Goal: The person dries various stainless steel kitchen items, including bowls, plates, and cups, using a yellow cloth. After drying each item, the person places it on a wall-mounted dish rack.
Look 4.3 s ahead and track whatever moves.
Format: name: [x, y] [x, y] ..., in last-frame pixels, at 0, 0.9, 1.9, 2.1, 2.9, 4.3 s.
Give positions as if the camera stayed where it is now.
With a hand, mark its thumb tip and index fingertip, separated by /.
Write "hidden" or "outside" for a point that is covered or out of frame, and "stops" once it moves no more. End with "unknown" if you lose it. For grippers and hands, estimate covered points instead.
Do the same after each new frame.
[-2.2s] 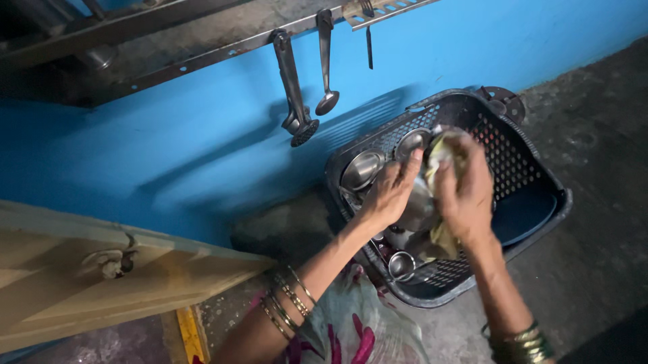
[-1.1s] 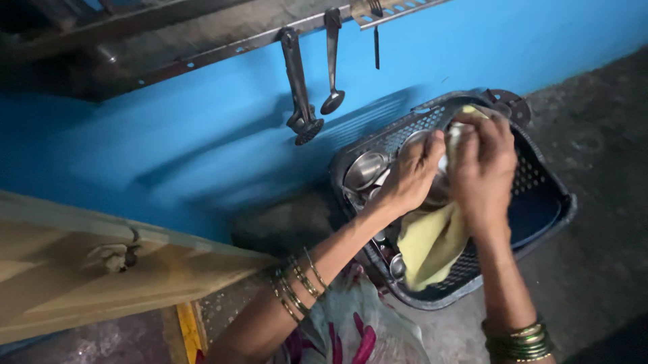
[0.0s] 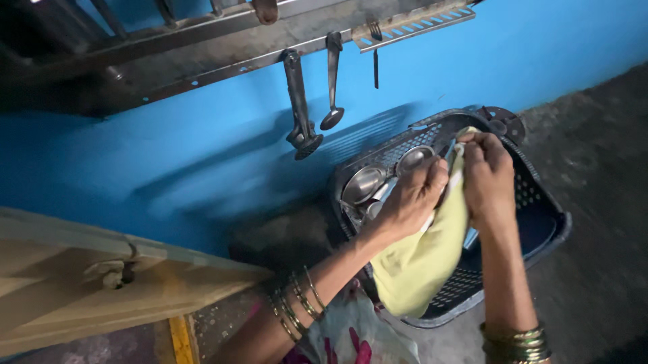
stainless steel bowl: [443, 187] [419, 175] [424, 223] [428, 204] [411, 185] [431, 174]
yellow cloth: [423, 253] [427, 220] [473, 251] [450, 254] [417, 253] [401, 233]
left hand: [445, 165]/[441, 178] [378, 165]/[391, 181] [423, 156]/[426, 172] [393, 141]/[398, 153] [375, 171]/[392, 144] [408, 156]/[409, 146]
right hand: [474, 146]/[464, 142] [467, 192]/[465, 183] [454, 178]/[452, 169] [489, 176]/[480, 171] [424, 246]/[414, 222] [393, 220]/[394, 181]

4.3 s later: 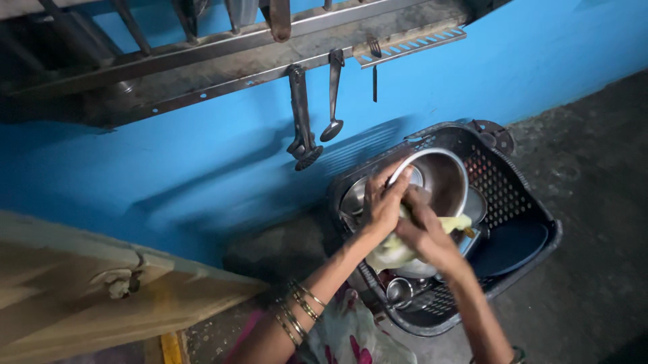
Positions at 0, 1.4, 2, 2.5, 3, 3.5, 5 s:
stainless steel bowl: [430, 186] [412, 180] [426, 197] [425, 202] [424, 194] [424, 192] [446, 162]
yellow cloth: [403, 243] [409, 236] [402, 280] [402, 227] [419, 235] [443, 227] [423, 237]
left hand: [408, 169]/[408, 159] [390, 184]/[378, 154] [395, 192]/[407, 189] [393, 202]/[405, 173] [408, 167]/[417, 169] [405, 176]/[409, 197] [401, 156]/[412, 161]
right hand: [395, 230]/[394, 192] [422, 234]/[416, 211] [397, 260]/[389, 204] [391, 257]/[398, 214] [448, 243]/[442, 214] [451, 209]/[457, 179] [416, 245]/[444, 204]

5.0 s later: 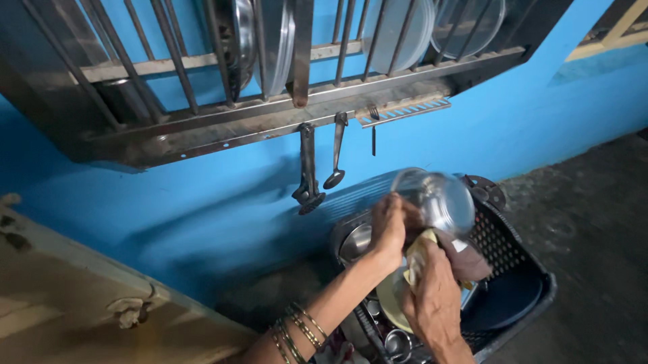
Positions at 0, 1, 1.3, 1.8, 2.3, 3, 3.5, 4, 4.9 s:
stainless steel bowl: [435, 202] [451, 235] [427, 233] [439, 242] [427, 216] [528, 68] hidden hidden hidden
yellow cloth: [417, 271] [431, 283] [470, 283] [431, 305] [430, 322] [558, 136] outside outside hidden
left hand: [394, 197]/[405, 201] [417, 208]/[411, 234] [400, 226]/[408, 214] [410, 232]/[431, 202] [396, 205]/[422, 181] [465, 94]/[566, 67] unknown
right hand: [411, 279]/[434, 239] [498, 232]/[492, 223] [505, 243]/[514, 226] [417, 241]/[422, 215] [423, 283]/[424, 255] [543, 115]/[565, 101] outside unknown

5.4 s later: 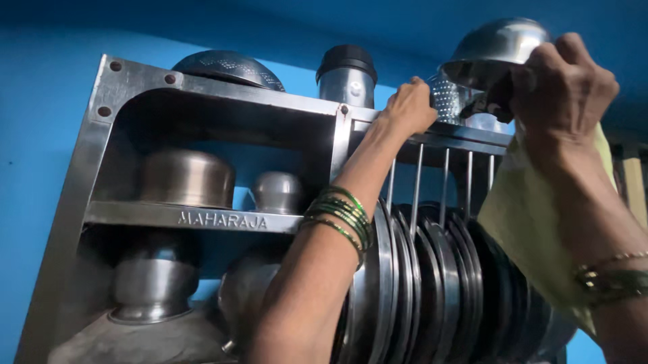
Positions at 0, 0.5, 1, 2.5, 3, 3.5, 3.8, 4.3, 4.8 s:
stainless steel bowl: [501, 55] [439, 83] [432, 103] [465, 100] [474, 100] [448, 119] [448, 119] hidden hidden
yellow cloth: [526, 222] [478, 212] [480, 212] [563, 257] [575, 291] [589, 325] outside outside hidden
left hand: [424, 108]/[414, 86] [446, 118]/[414, 88] [448, 126]/[441, 117] [454, 121]/[451, 114] [464, 130]/[462, 106] [486, 155]/[504, 120] [562, 225]/[560, 190] outside outside
right hand: [533, 71]/[538, 76] [464, 95]/[463, 98] [454, 113]/[444, 104] [511, 154]/[490, 110] [526, 163]/[498, 114] [539, 185]/[526, 134] [583, 213]/[577, 177] outside outside

